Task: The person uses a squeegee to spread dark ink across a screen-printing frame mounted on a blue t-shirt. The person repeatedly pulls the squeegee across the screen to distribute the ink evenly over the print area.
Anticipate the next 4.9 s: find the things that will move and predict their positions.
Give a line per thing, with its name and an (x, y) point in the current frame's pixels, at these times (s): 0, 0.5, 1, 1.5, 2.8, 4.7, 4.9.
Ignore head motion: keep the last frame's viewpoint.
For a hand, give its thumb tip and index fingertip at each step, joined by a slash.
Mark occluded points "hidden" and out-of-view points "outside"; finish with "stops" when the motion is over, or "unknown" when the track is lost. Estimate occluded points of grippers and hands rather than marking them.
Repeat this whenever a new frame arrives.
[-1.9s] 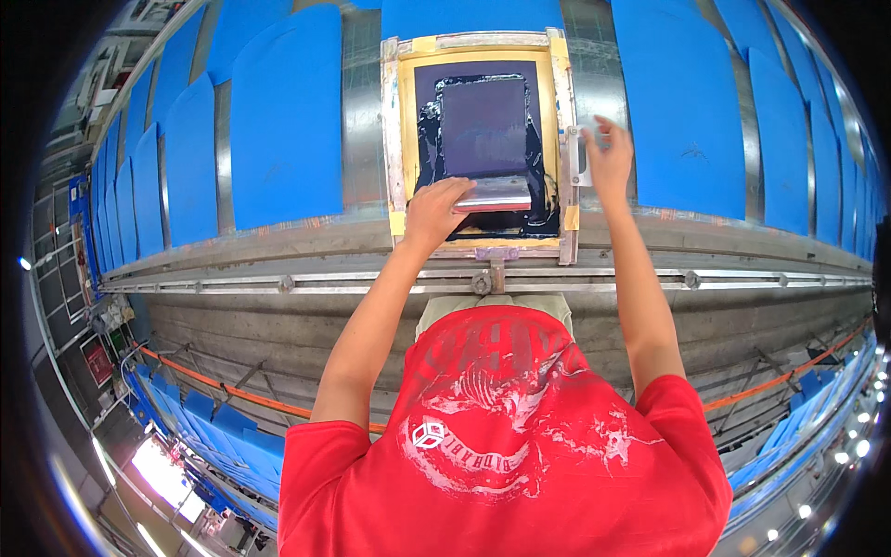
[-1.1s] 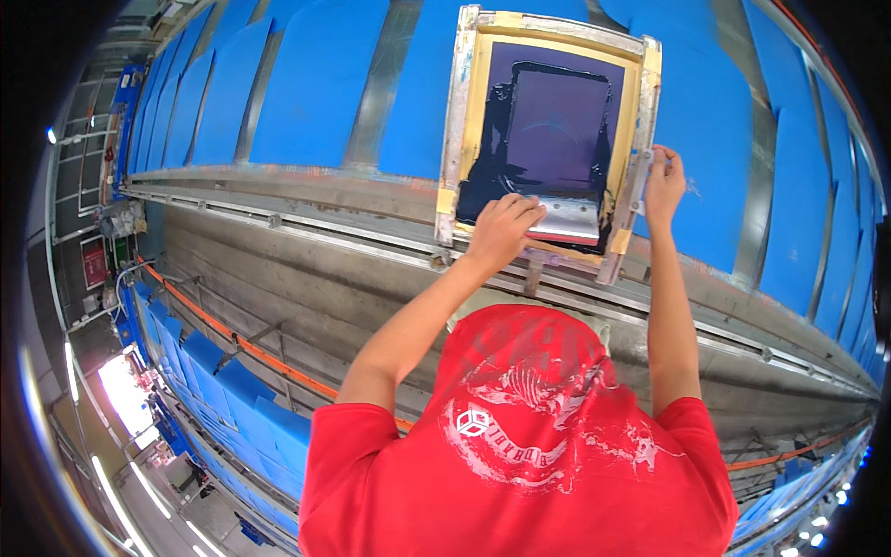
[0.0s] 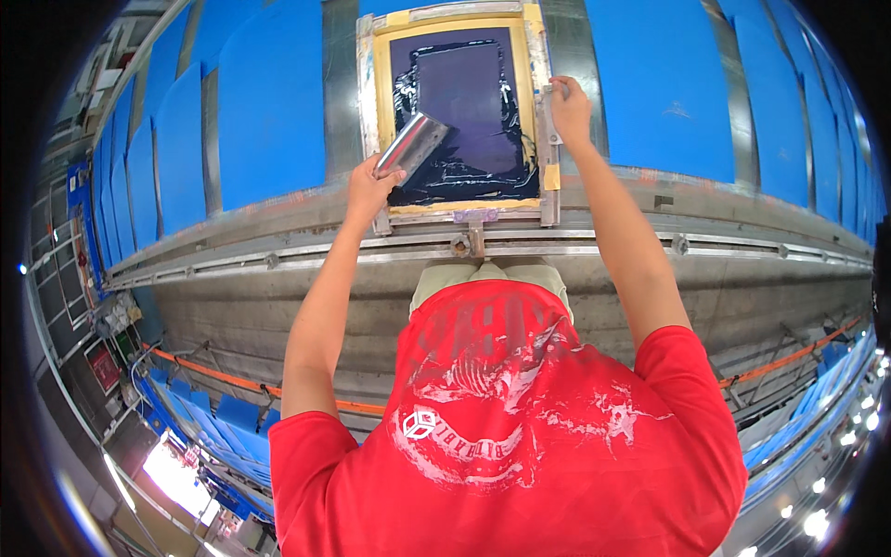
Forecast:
metal-handled squeegee: (411, 150) (463, 160) (452, 75) (461, 102) (469, 161) (468, 168) (459, 166)
left hand: (402, 177)/(395, 162) (438, 169)/(446, 160) (420, 82)/(430, 67) (428, 106)/(437, 91) (439, 158)/(444, 149) (445, 176)/(449, 163) (434, 182)/(437, 161)
right hand: (554, 82)/(553, 81) (553, 92)/(556, 87) (484, 81)/(478, 67) (497, 108)/(488, 90) (501, 168)/(493, 148) (565, 95)/(567, 87) (564, 73)/(560, 70)

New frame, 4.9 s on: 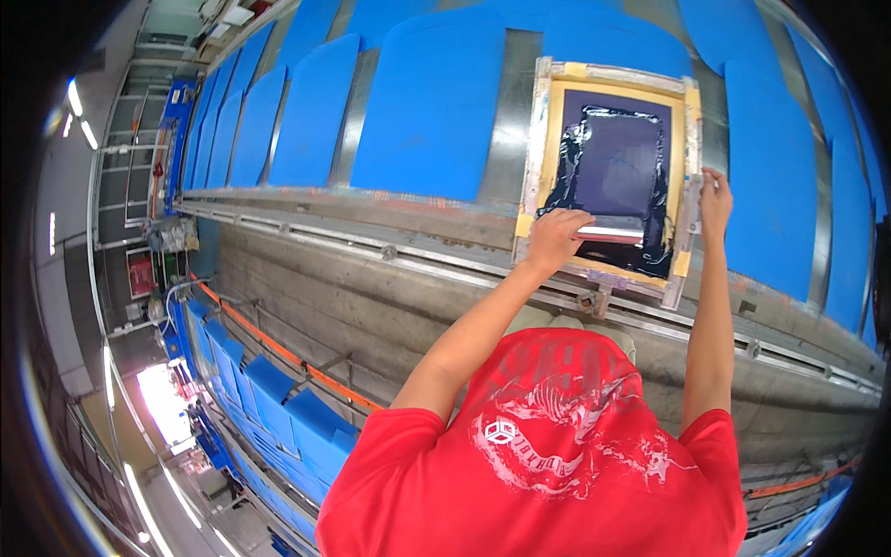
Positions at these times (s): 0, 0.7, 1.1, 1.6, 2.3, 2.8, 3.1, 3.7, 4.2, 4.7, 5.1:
wooden screen-printing frame: (613, 178) (444, 146) (432, 148) (441, 149) (427, 145) stops
metal-handled squeegee: (607, 230) (439, 213) (424, 214) (403, 177) (443, 121) (436, 177) (437, 152) (432, 183) (456, 90) (436, 189) (436, 193)
left hand: (580, 236)/(590, 219) (419, 223)/(428, 206) (402, 222)/(410, 206) (392, 197)/(394, 186) (419, 134)/(428, 124) (414, 174)/(424, 164) (416, 152)/(423, 141) (412, 180)/(418, 171) (436, 94)/(438, 86) (413, 183)/(419, 178) (417, 197)/(423, 182)
right hand: (704, 173)/(701, 169) (542, 140)/(544, 139) (528, 134)/(530, 131) (526, 132)/(528, 131) (449, 110)/(464, 91) (458, 188)/(453, 167) (458, 161)/(457, 144) (456, 195)/(450, 174) (475, 97)/(478, 86) (457, 200)/(453, 179) (533, 138)/(545, 134)

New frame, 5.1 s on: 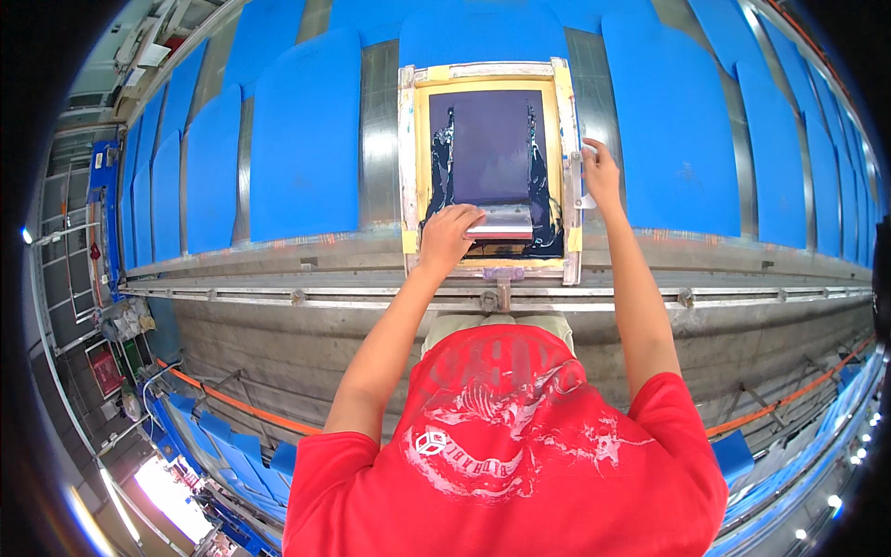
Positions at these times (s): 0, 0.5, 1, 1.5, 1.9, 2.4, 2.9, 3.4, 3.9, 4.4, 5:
wooden screen-printing frame: (489, 170) (417, 166) (315, 193) (322, 194) stops
metal-handled squeegee: (496, 223) (455, 231) (320, 262) (310, 257) (291, 227) (326, 241) (309, 149) (305, 227) (321, 205) (313, 159) (320, 223)
left hand: (470, 231)/(479, 213) (429, 251)/(439, 229) (311, 274)/(309, 256) (296, 270)/(297, 255) (286, 247)/(283, 237) (306, 250)/(319, 237) (300, 157)/(302, 144) (292, 227)/(294, 215) (304, 207)/(307, 194) (299, 174)/(302, 159) (301, 228)/(303, 216)
right hand: (581, 150)/(588, 143) (517, 122)/(517, 120) (384, 167)/(387, 160) (380, 162)/(382, 159) (385, 160)/(388, 153) (382, 167)/(391, 162) (329, 151)/(333, 144) (325, 229)/(325, 222) (340, 213)/(334, 196) (334, 164)/(328, 149) (343, 227)/(332, 209)

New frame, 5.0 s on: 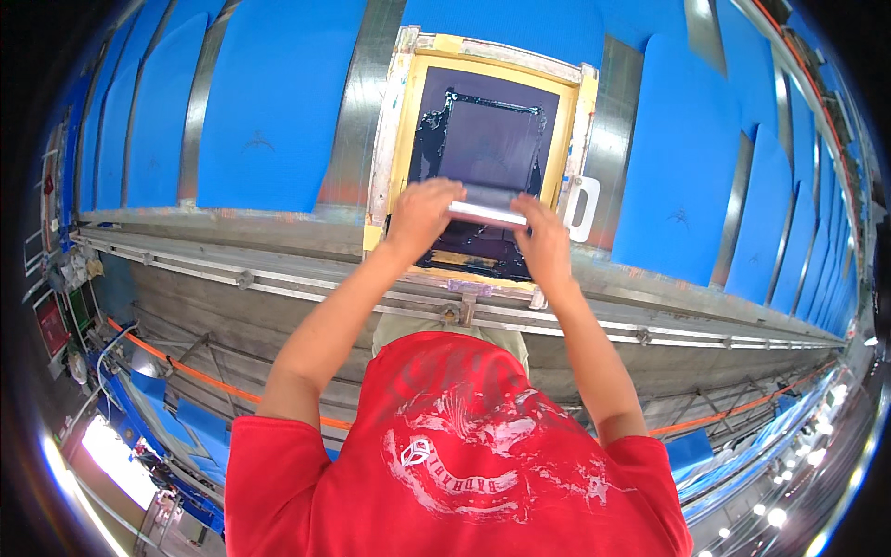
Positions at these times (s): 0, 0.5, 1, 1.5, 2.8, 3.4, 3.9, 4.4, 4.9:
wooden screen-printing frame: (480, 167) (480, 167) (480, 167) (480, 167) (280, 154) (275, 150) (272, 150) (262, 156) (272, 152)
metal-handled squeegee: (487, 209) (503, 163) (477, 239) (479, 247) (304, 224) (269, 220) (275, 237) (280, 244) (240, 188)
left hand: (447, 204)/(461, 190) (464, 156)/(471, 147) (441, 239)/(452, 228) (447, 245)/(453, 237) (284, 232)/(285, 216) (256, 236)/(258, 215) (254, 241)/(263, 225) (256, 245)/(265, 232) (231, 208)/(229, 193)
right hand: (520, 224)/(517, 200) (532, 182)/(528, 160) (541, 169)/(531, 142) (531, 146)/(505, 129) (404, 94)/(400, 91) (377, 126)/(383, 121) (365, 120)/(367, 112) (362, 121)/(363, 115) (371, 119)/(373, 112)

